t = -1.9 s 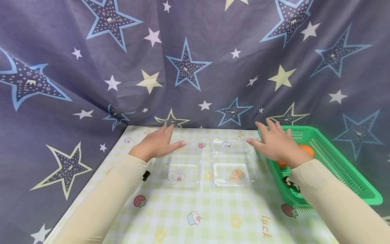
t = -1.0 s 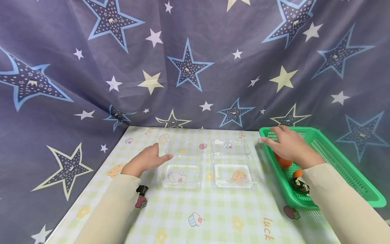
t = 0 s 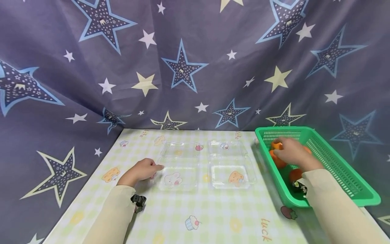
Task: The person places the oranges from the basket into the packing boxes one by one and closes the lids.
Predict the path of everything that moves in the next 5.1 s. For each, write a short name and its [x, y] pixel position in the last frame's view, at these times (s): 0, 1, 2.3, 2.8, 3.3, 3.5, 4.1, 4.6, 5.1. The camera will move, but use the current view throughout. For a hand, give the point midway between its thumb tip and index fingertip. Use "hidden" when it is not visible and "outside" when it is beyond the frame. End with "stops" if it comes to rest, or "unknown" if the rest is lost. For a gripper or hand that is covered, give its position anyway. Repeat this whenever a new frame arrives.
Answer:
round orange: [278, 159] [277, 158] [279, 155] [280, 147] [283, 143] [283, 142] [276, 137] [264, 137] [251, 138]
right hand: [267, 145] [264, 159] [268, 155] [270, 145] [276, 139] [275, 136] [268, 133] [259, 133] [246, 134]

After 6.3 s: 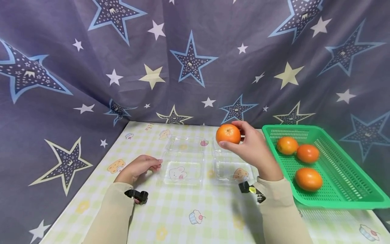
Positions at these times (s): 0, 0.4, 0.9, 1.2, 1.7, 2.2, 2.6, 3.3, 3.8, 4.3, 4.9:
round orange: [229, 136] [215, 141] [207, 146] [203, 149] [197, 152] [192, 157] [189, 159] [183, 165] [181, 168] stops
right hand: [221, 132] [208, 138] [199, 144] [196, 147] [191, 151] [186, 155] [183, 157] [177, 163] stops

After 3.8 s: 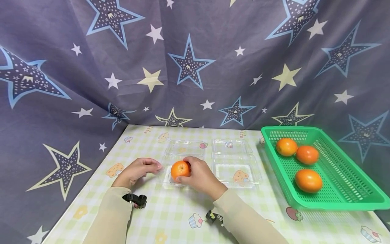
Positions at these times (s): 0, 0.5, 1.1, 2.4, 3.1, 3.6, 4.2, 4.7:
round orange: [180, 171] [180, 172] [179, 171] [174, 172] stops
right hand: [175, 168] [174, 170] [175, 169] [174, 169] [173, 170] [173, 170] [175, 165] [177, 159]

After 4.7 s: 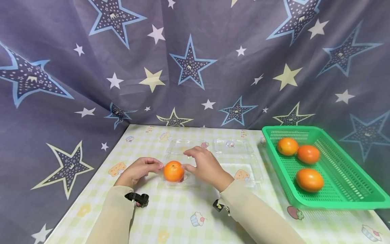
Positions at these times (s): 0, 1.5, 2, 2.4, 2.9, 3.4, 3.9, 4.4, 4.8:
right hand: [179, 159] [209, 146] [222, 142] [233, 137] [249, 133] [261, 131] [268, 132] [274, 136] [276, 143]

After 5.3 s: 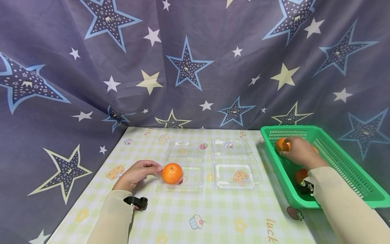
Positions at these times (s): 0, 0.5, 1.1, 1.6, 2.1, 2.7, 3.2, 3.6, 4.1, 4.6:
yellowish orange: [284, 146] [285, 146] [284, 145] [285, 145] [284, 144] [282, 146] [282, 146] [285, 143] [288, 139] [289, 135]
right hand: [276, 146] [280, 147] [279, 149] [282, 150] [282, 150] [282, 153] [283, 150] [284, 148] [285, 142] [284, 135]

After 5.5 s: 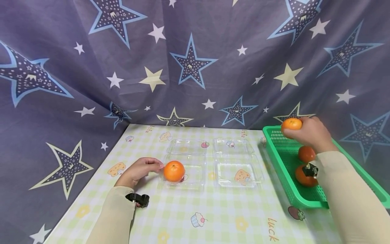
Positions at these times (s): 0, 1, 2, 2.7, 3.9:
yellowish orange: [292, 127] [285, 124] [270, 126] [265, 129] [258, 135]
right hand: [283, 129] [276, 122] [261, 123] [256, 125] [247, 131]

